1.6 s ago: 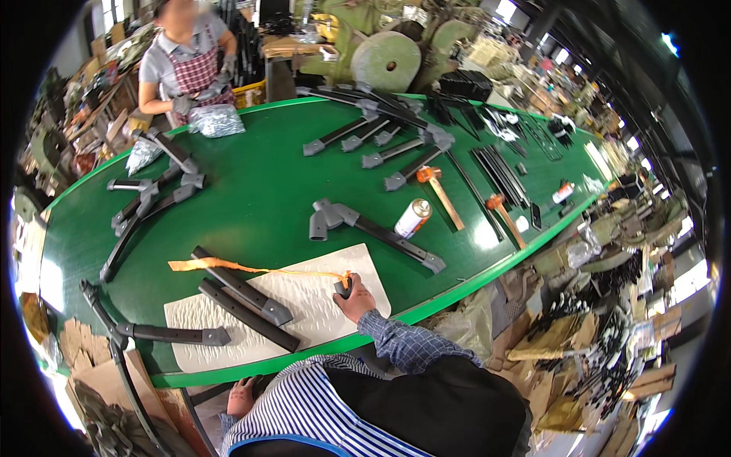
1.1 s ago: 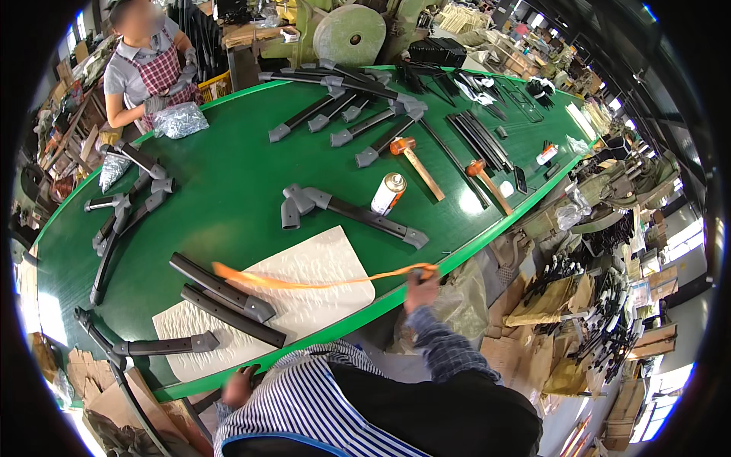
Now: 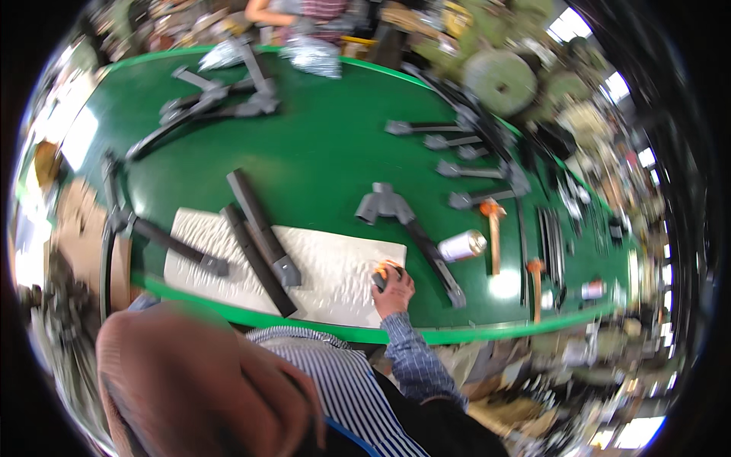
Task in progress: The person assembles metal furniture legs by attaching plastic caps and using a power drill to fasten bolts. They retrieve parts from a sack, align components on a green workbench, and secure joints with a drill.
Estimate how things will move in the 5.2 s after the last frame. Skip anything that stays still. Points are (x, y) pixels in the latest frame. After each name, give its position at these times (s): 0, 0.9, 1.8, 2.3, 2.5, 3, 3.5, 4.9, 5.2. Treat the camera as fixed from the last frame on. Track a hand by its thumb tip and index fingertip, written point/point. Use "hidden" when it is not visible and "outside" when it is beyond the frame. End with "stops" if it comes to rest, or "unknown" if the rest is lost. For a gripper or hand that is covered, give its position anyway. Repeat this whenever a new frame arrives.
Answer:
grey three-way plastic joint: hidden hidden outside outside outside hidden hidden (128, 311) (150, 355)
right hand: (376, 287)/(390, 268) (169, 278)/(163, 270) (82, 326)/(64, 307) (83, 317)/(74, 305) (85, 314)/(77, 304) (85, 320)/(76, 307) (74, 321)/(60, 306) (160, 300)/(165, 287) (178, 338)/(177, 324)

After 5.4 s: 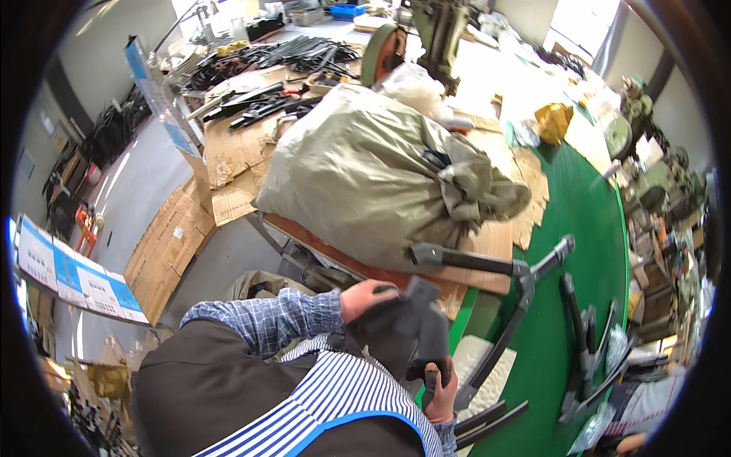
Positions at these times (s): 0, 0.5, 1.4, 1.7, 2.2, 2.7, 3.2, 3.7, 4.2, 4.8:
grey three-way plastic joint: (416, 318) (258, 138) hidden hidden hidden hidden hidden hidden hidden hidden
Y-shaped black tube frame with grey joints: (525, 276) (525, 276) (522, 286) (518, 282) (557, 269) (574, 287) (555, 342) (547, 366) (549, 345) (559, 381)
black tube with grey end cap: (493, 424) (493, 424) (493, 424) (493, 424) (493, 424) (493, 424) (486, 431) (496, 425) (480, 444) (471, 434)
plain black tube: (480, 419) (480, 419) (480, 419) (480, 419) (480, 419) (480, 419) (454, 428) (475, 420) (479, 430) (462, 420)
left hand: (394, 307)/(401, 286) (254, 140)/(256, 144) (277, 127)/(276, 117) (348, 92)/(357, 83) (504, 268)/(511, 268) (545, 287)/(547, 299) (525, 348)/(523, 359) (522, 381)/(521, 387) (523, 351)/(519, 359) (540, 387)/(534, 391)
right hand: (434, 365)/(435, 351) (472, 312)/(469, 308) (476, 295)/(469, 292) (455, 298)/(455, 304) (455, 291)/(470, 302) (450, 369)/(473, 363) (441, 430)/(464, 436) (441, 421)/(473, 425) (449, 432)/(473, 443) (433, 417)/(454, 433)

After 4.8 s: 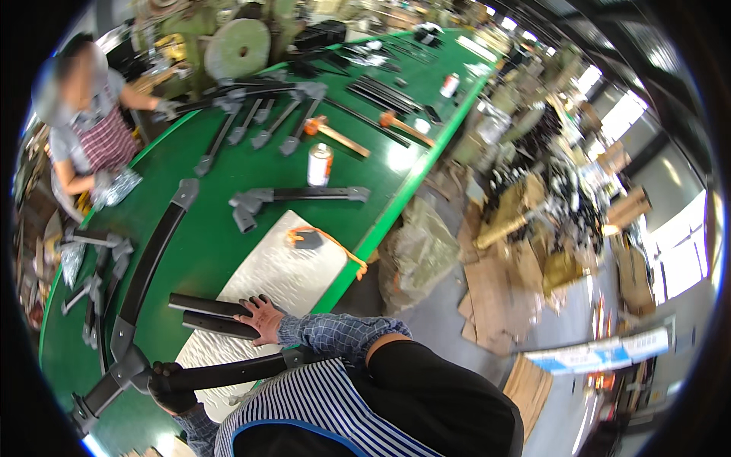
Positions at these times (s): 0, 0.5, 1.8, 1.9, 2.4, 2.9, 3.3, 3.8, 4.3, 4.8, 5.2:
Y-shaped black tube frame with grey joints: (129, 363) (157, 354) (263, 330) (257, 314) (231, 292) (288, 315) (276, 312) (349, 325) (314, 386) (273, 430) (252, 432)
left hand: (150, 378)/(155, 372) (174, 374)/(181, 369) (266, 355)/(273, 338) (257, 339)/(269, 320) (218, 319)/(234, 310) (240, 332)/(266, 319) (232, 324)/(245, 316) (346, 355)/(355, 347) (336, 414)/(310, 403) (294, 452)/(271, 441) (270, 452)/(247, 440)
right hand: (256, 346)/(236, 316) (286, 336)/(288, 310) (463, 296)/(451, 300) (470, 289)/(456, 293) (484, 275)/(475, 265) (454, 289)/(436, 295) (455, 311)/(438, 298) (477, 338)/(462, 334) (461, 352)/(444, 350) (315, 292)/(311, 279) (302, 251)/(306, 229)

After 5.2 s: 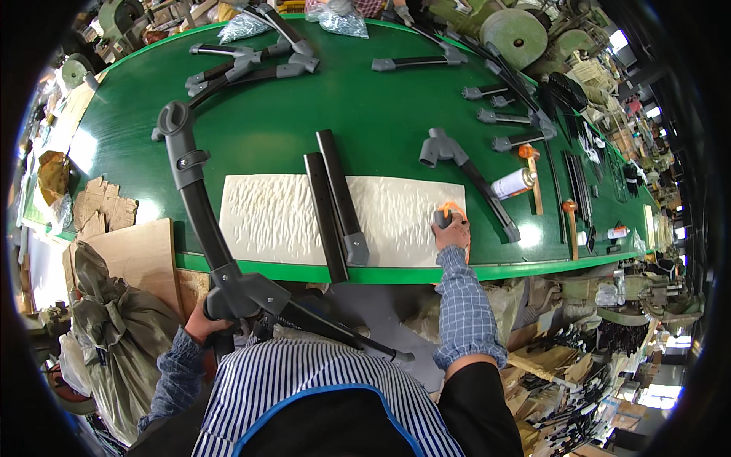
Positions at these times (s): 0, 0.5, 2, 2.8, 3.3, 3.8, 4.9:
grey plastic cap with orange strap: (443, 217) (428, 221) (455, 231) hidden hidden hidden hidden
Y-shaped black tube frame with grey joints: (238, 294) (257, 261) (425, 250) (574, 395) (573, 407) (559, 439) outside
left hand: (231, 323)/(224, 293) (246, 293)/(241, 264) (384, 260)/(392, 241) (571, 373)/(568, 376) (576, 404)/(578, 398) (569, 450)/(574, 439) outside
right hand: (435, 225)/(455, 215) (419, 224)/(442, 216) (467, 389)/(455, 379) outside outside outside outside

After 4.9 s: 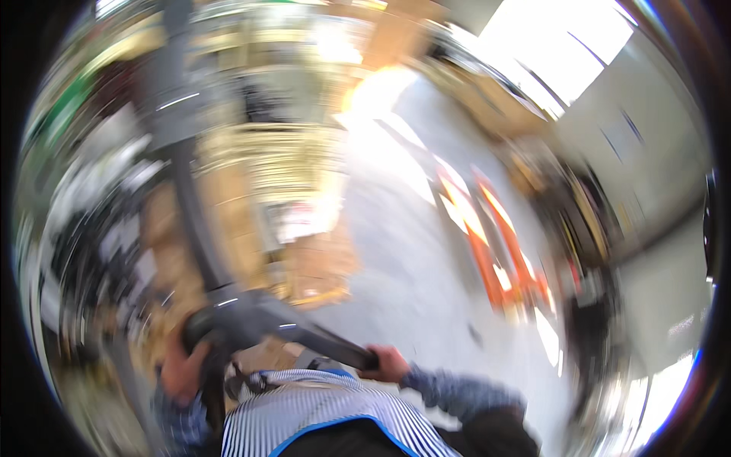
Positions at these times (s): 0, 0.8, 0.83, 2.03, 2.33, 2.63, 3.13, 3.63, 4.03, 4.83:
Y-shaped black tube frame with grey joints: (238, 320) (558, 316) (562, 325) (612, 306) (606, 261) (603, 238) (595, 206) (599, 212) (600, 226) (595, 241)
black corded power drill: hidden hidden hidden hidden (598, 244) (598, 244) (598, 244) (598, 244) (604, 247) (613, 250)
left hand: (210, 342)/(206, 317) (569, 299)/(567, 291) (574, 310)/(572, 305) (610, 305)/(609, 299) (604, 267)/(604, 260) (601, 243)/(599, 237) (596, 212)/(593, 205) (599, 212)/(598, 207) (600, 223)/(598, 221) (593, 234)/(593, 235)
right hand: (359, 373)/(364, 357) (512, 381)/(516, 385) (516, 385)/(518, 391) (602, 346)/(604, 348) (606, 306)/(607, 305) (608, 279)/(608, 280) (602, 249)/(602, 251) (596, 246)/(600, 247) (605, 248)/(606, 250) (614, 249)/(611, 252)

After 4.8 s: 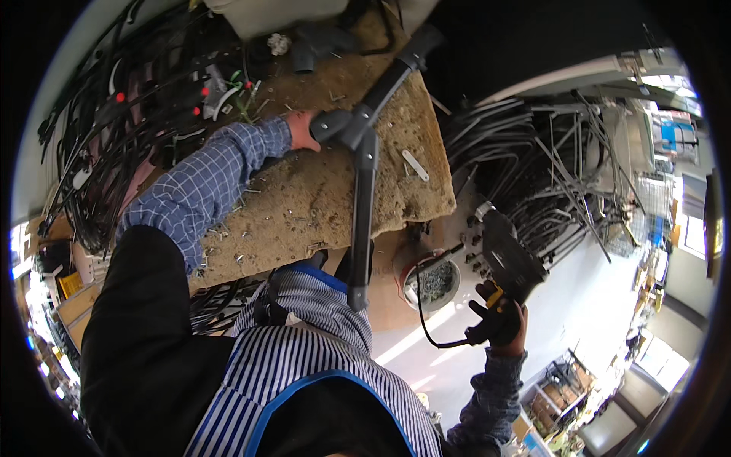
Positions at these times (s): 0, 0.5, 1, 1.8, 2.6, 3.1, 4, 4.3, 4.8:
Y-shaped black tube frame with grey joints: (358, 126) (374, 86) (377, 92) (400, 92) (406, 89) (394, 75) (127, 262) (181, 277) (269, 239)
black corded power drill: (509, 263) (490, 278) (468, 301) (475, 297) (441, 298) (498, 328) (513, 264) (529, 239) (517, 159)
left hand: (316, 150)/(316, 108) (334, 99)/(328, 70) (378, 171)/(382, 137) (409, 158)/(415, 139) (415, 161)/(419, 144) (343, 100)/(340, 72) (205, 298)/(191, 300) (247, 296)/(240, 298) (318, 257)/(310, 264)
right hand: (508, 301)/(499, 280) (487, 320)/(475, 296) (480, 344)/(474, 319) (486, 336)/(469, 315) (446, 338)/(441, 321) (484, 367)/(484, 346) (517, 302)/(519, 287) (532, 287)/(534, 268) (543, 204)/(530, 178)

